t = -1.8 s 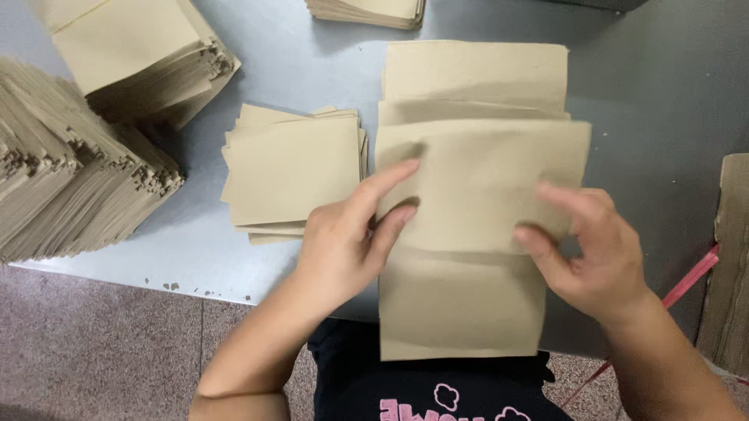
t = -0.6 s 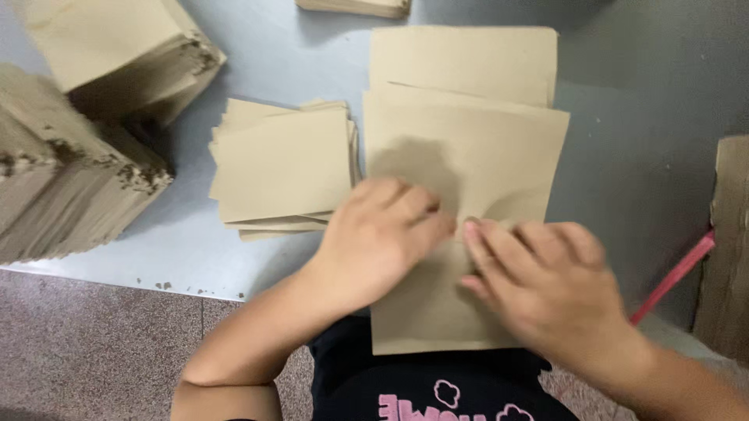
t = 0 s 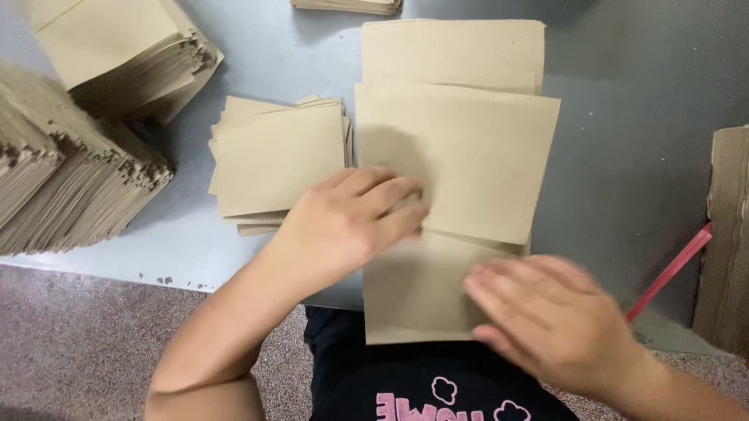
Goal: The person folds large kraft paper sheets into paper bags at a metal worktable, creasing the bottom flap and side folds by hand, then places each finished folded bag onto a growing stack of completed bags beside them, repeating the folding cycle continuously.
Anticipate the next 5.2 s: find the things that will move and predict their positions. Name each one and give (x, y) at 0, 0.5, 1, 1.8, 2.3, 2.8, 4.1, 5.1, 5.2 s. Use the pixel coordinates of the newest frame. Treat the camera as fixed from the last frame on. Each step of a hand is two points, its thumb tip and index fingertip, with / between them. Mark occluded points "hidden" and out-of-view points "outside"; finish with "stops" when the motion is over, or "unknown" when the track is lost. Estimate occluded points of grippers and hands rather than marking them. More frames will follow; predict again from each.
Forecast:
kraft paper sheet: (452, 161) (281, 164) (279, 165) (279, 165) (279, 165) (279, 165) (279, 165) hidden hidden
kraft paper sheet: (433, 281) (446, 166) (446, 163) (450, 159) (450, 162) (454, 183) (446, 141) (277, 159) (277, 159)
kraft paper sheet: hidden hidden hidden hidden hidden (443, 283) (438, 277) (461, 156) (461, 155)
left hand: (406, 233)/(415, 205) (278, 223)/(284, 209) (411, 309)/(421, 278) (413, 303)/(412, 270) (402, 297)/(403, 282) (401, 216)/(383, 214) (402, 226)/(430, 189) (416, 302)/(421, 286) (417, 308)/(421, 294)
right hand: (478, 325)/(478, 271) (446, 308)/(456, 234) (470, 309)/(452, 265) (475, 314)/(452, 269) (474, 303)/(457, 277) (518, 270)/(529, 197) (468, 325)/(467, 267) (468, 309)/(454, 256) (468, 306)/(453, 255)

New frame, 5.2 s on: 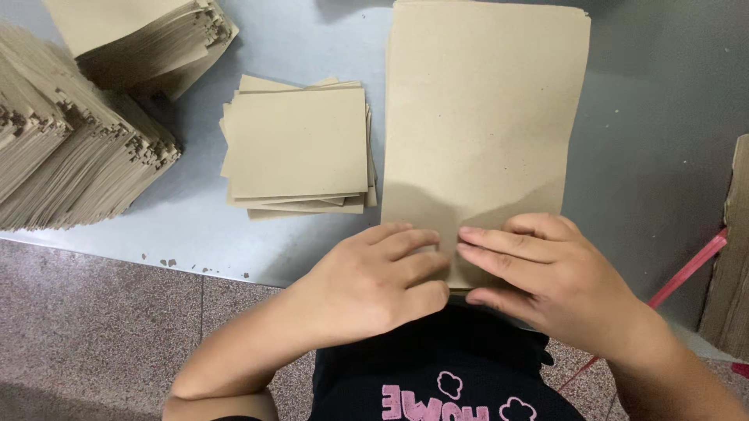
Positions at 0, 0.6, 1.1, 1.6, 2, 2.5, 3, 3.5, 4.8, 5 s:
kraft paper sheet: (480, 147) (480, 153) (474, 167) (470, 152) (470, 153) (399, 133) (304, 154) stops
kraft paper sheet: hidden hidden hidden hidden hidden (493, 165) (476, 153) stops
left hand: (426, 301)/(431, 287) (428, 280)/(444, 258) (421, 214)/(415, 182) (420, 211)/(410, 173) (400, 217)/(373, 129) (340, 207)/(367, 175) (392, 282)/(392, 267) (417, 306)/(410, 272) (415, 298)/(418, 268) (406, 298)/(418, 277)
right hand: (475, 301)/(463, 249) (484, 292)/(469, 255) (534, 231)/(551, 189) (507, 213)/(514, 182) (534, 260)/(537, 229) (474, 306)/(473, 272) (480, 302)/(475, 275) (485, 309)/(476, 272) (494, 303)/(479, 269) (484, 296)/(474, 271)

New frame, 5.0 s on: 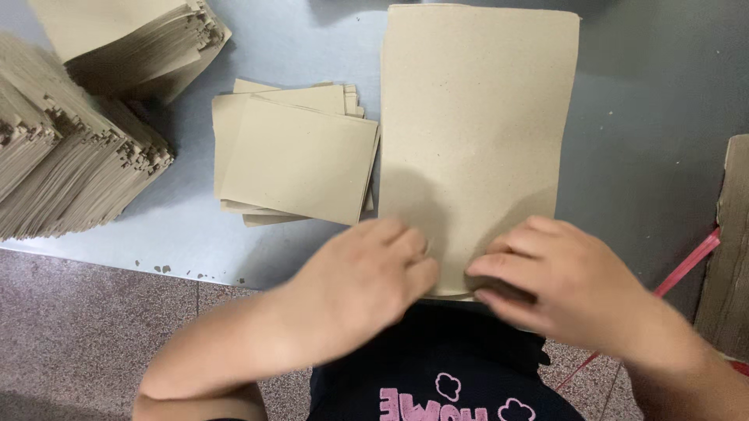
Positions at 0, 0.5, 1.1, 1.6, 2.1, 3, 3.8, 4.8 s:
kraft paper sheet: (473, 153) (460, 224) (452, 163) (451, 156) (454, 158) (289, 157) stops
left hand: (403, 301)/(415, 280) (399, 247)/(410, 229) (402, 200)/(349, 226) (420, 240)/(437, 191) (425, 251)/(450, 214) (420, 318)/(430, 287) (390, 257)/(402, 239) (430, 214)/(408, 160)
right hand: (480, 298)/(470, 273) (543, 355)/(517, 302) (519, 207)/(526, 150) (450, 276)/(449, 237) (480, 305)/(485, 273) (483, 308)/(470, 271) (510, 308)/(496, 281) (457, 247)/(460, 225)

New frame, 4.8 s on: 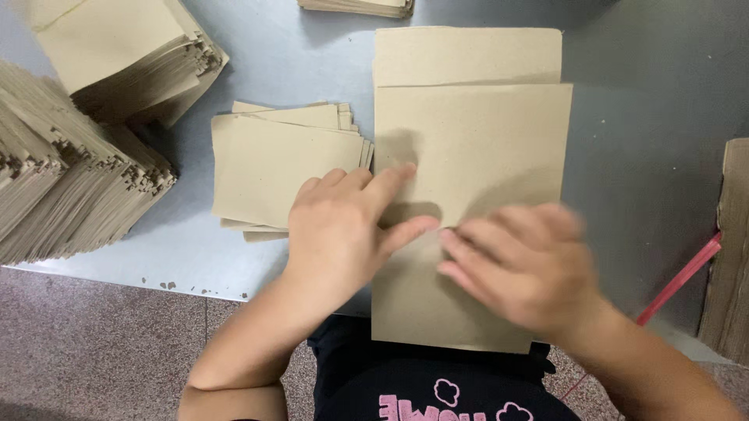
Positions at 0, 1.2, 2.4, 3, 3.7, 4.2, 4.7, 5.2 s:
kraft paper sheet: (470, 158) (285, 168) stops
kraft paper sheet: (445, 292) (466, 160) (468, 170) (465, 197) (494, 170) (478, 182) (483, 172) (478, 173)
left hand: (428, 225)/(404, 172) (321, 225)/(317, 210) (407, 287)/(424, 251) (390, 273)/(409, 250) (415, 179)/(400, 107) (415, 188)/(418, 138) (434, 229)/(405, 163) (421, 251)/(456, 216)
right hand: (456, 257)/(458, 235) (460, 296)/(467, 231) (490, 323)/(475, 305) (515, 307)/(502, 284) (523, 213)/(558, 175) (527, 212)/(561, 163) (446, 280)/(451, 256) (492, 317)/(502, 283)

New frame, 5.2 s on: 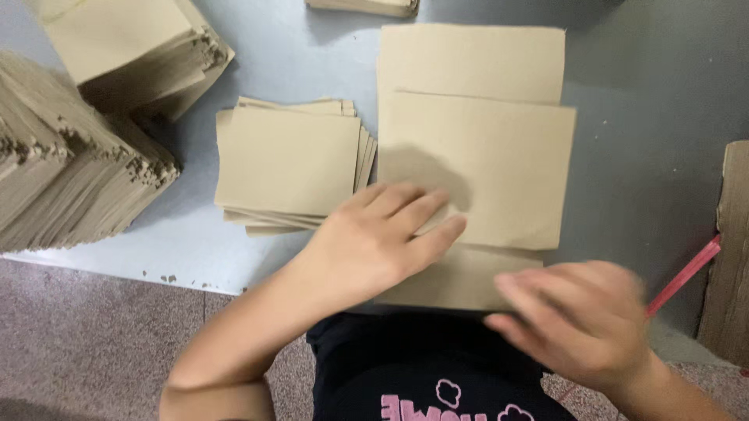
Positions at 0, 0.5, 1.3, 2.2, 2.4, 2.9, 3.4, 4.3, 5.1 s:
kraft paper sheet: (480, 171) (288, 167) (283, 162) stops
kraft paper sheet: hidden (465, 166) (468, 162) (468, 162) (467, 162) (466, 165) (459, 182) (459, 143) (439, 143)
left hand: (421, 249)/(457, 214) (280, 209)/(283, 201) (431, 293)/(417, 275) (413, 317)/(418, 279) (414, 317)/(417, 280) (413, 306)/(429, 286) (395, 227)/(405, 210) (408, 211)/(388, 128) (366, 210)/(396, 173)
right hand: (491, 317)/(502, 282) (471, 318)/(472, 288) (476, 311)/(478, 290) (483, 318)/(471, 287) (484, 320)/(473, 287) (477, 311)/(467, 285) (520, 242)/(541, 190) (488, 250)/(490, 215) (476, 311)/(464, 284)

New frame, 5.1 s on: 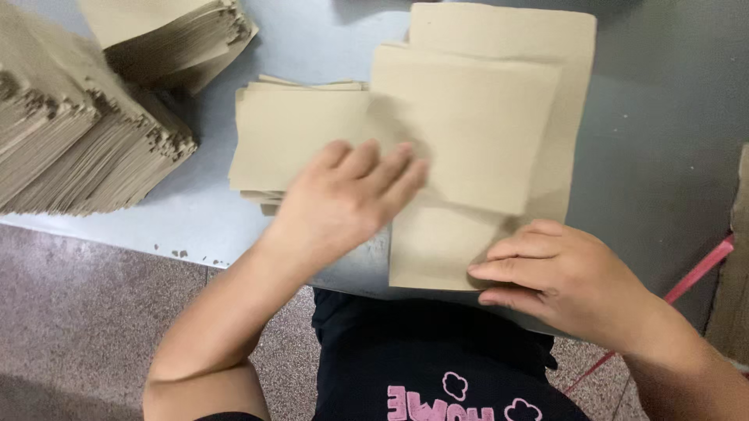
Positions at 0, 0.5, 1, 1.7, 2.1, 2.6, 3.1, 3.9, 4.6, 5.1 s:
kraft paper sheet: (459, 129) (296, 143) (296, 143) (296, 143) (296, 143) (296, 143) (296, 143) (296, 143) (296, 143) hidden
kraft paper sheet: hidden (491, 150) (489, 148) (488, 150) (468, 228) (461, 180) (471, 194) (482, 202) (466, 190) (322, 146)
left hand: (378, 197)/(410, 160) (356, 260)/(365, 215) (423, 313)/(434, 274) (422, 284)/(421, 269) (408, 251)/(434, 233) (412, 209)/(364, 226) (412, 222)/(377, 229) (430, 243)/(385, 117) (385, 274)/(389, 247) (252, 199)/(287, 185)
right hand: (483, 302)/(473, 274) (483, 295)/(482, 283) (491, 305)/(483, 281) (484, 301)/(475, 278) (549, 354)/(532, 321) (525, 208)/(555, 153) (532, 236)/(522, 219) (458, 305)/(459, 250) (503, 300)/(513, 256) (488, 311)/(485, 286)

